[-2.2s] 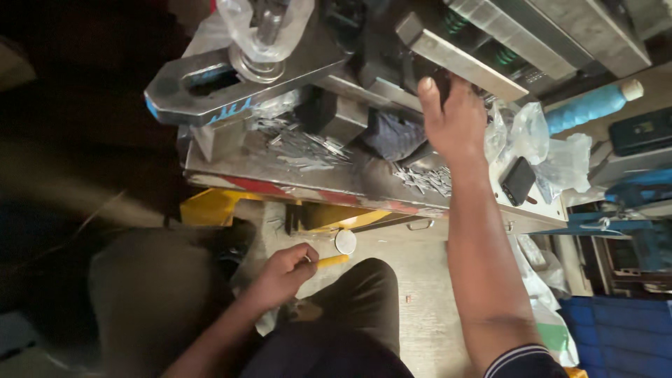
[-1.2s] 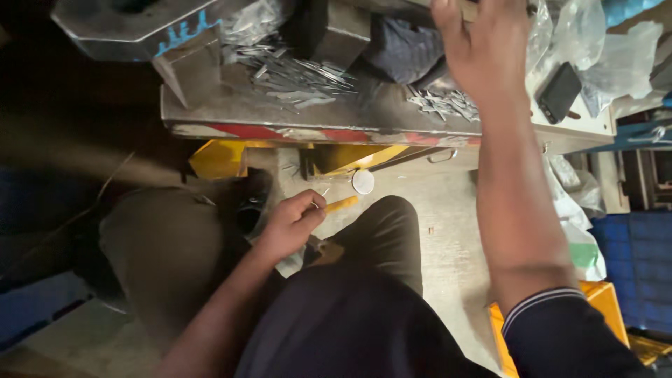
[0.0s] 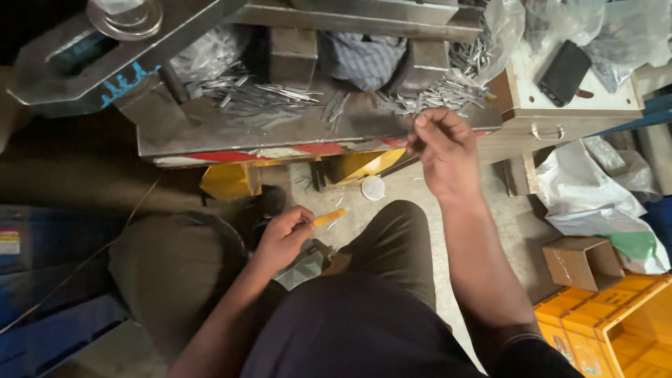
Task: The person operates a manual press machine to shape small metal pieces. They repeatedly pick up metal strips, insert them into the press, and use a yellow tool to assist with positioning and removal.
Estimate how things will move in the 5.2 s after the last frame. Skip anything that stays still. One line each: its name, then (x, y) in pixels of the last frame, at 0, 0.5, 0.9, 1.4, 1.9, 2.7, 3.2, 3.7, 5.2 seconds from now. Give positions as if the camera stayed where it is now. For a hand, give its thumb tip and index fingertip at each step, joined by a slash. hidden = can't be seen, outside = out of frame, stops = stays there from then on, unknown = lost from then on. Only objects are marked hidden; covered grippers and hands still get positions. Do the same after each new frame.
small metal strip: (414, 119) (407, 89) hidden hidden hidden hidden hidden hidden hidden
right hand: (423, 123)/(424, 122) (415, 94)/(420, 82) (375, 22)/outside outside outside outside outside outside unknown

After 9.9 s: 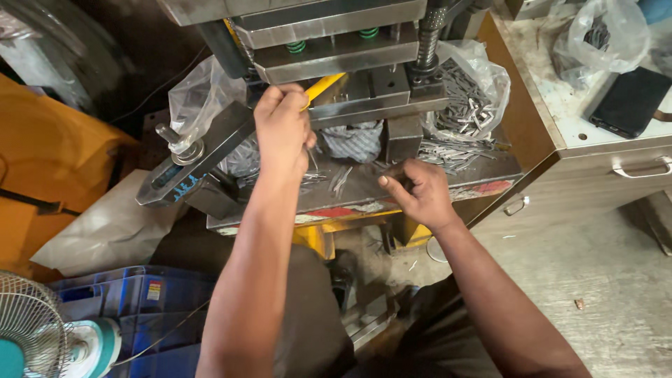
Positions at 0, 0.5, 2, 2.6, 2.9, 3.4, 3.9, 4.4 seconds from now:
yellow tool with metal tip: (322, 86) (325, 86) (303, 171) (288, 165) stops
left hand: (300, 96)/(299, 95) (308, 96)/(305, 93) (278, 190)/(276, 188) (264, 187)/(262, 185) (264, 187)/(261, 184) (264, 188)/(260, 187) (259, 190)/(254, 188) (258, 190)/(254, 187)
right hand: (381, 179)/(395, 179) (382, 177)/(394, 177) (350, 121)/(364, 57) (371, 115)/(379, 74) (381, 108)/(390, 80) (370, 112)/(380, 75) (440, 93)/(448, 89) (475, 102)/(481, 81)

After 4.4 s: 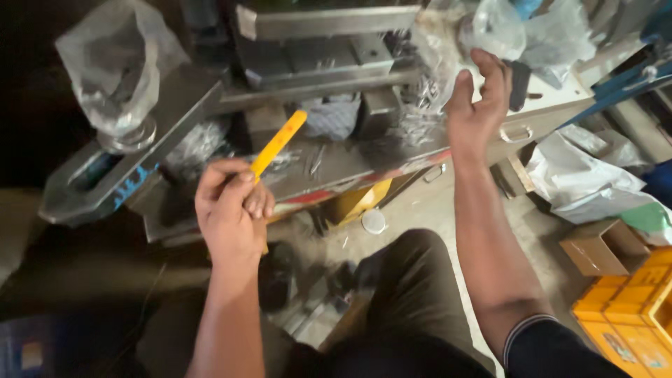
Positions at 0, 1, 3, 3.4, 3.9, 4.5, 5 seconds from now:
right hand: (455, 74)/(463, 55) (374, 63)/(373, 52) (354, 85)/(362, 70) (364, 167)/(362, 155) (298, 200)/(313, 164) (327, 182)/(350, 141) (368, 166)/(369, 147)

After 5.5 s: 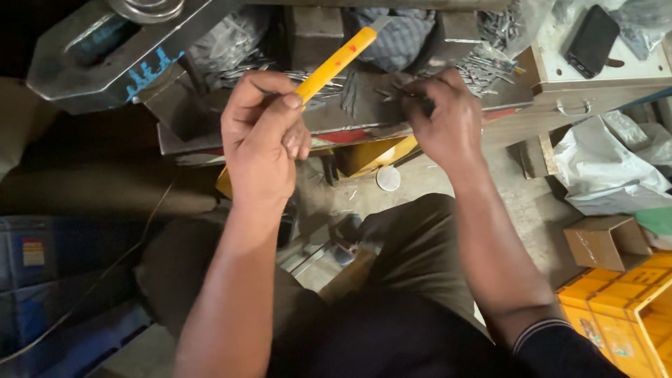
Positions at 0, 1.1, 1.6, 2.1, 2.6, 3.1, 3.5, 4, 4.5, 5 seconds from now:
yellow tool with metal tip: (335, 64) (337, 62) (346, 44) (349, 70) (331, 67) (330, 58) (334, 64) (333, 64) (330, 56) (324, 57)
small metal strip: hidden hidden (396, 91) (350, 124) hidden hidden hidden hidden hidden hidden
left hand: (292, 97)/(290, 96) (297, 96)/(293, 92) (332, 98)/(337, 84) (336, 101)/(334, 114) (314, 96)/(320, 114) (307, 97)/(324, 109) (313, 100)/(327, 116) (313, 98)/(324, 115) (311, 90)/(321, 113) (309, 92)/(321, 116)
right hand: (408, 101)/(410, 89) (409, 88)/(404, 79) (398, 120)/(403, 103) (361, 141)/(361, 128) outside outside outside outside outside outside

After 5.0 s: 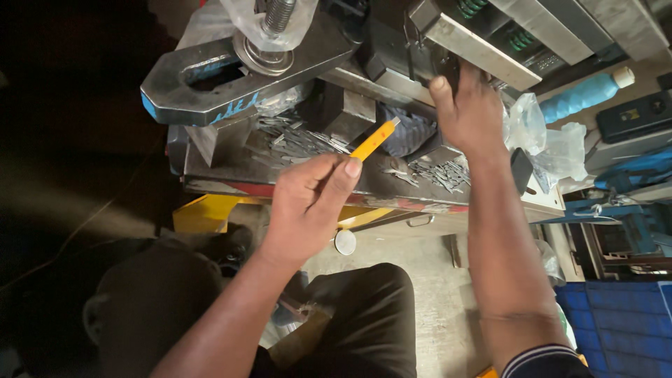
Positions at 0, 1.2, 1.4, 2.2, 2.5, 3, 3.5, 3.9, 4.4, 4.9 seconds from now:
yellow tool with metal tip: (373, 142) (381, 151) (378, 148) (376, 147) (369, 142) (349, 116) (385, 55) (388, 53) (378, 51) (400, 64)
left hand: (355, 165)/(352, 184) (362, 172)/(360, 187) (360, 170)/(359, 185) (357, 169)/(354, 186) (346, 166)/(344, 179) (323, 158)/(327, 147) (353, 71)/(359, 64) (363, 62)/(371, 57) (345, 76)/(351, 68) (372, 74)/(380, 70)
right hand: (435, 80)/(463, 47) (436, 116)/(485, 75) (439, 94)/(467, 58) (426, 90)/(469, 54) (417, 92)/(460, 46) (383, 115)/(417, 41) (384, 105)/(411, 28) (385, 105)/(411, 33) (383, 104)/(419, 27) (380, 103)/(423, 37)

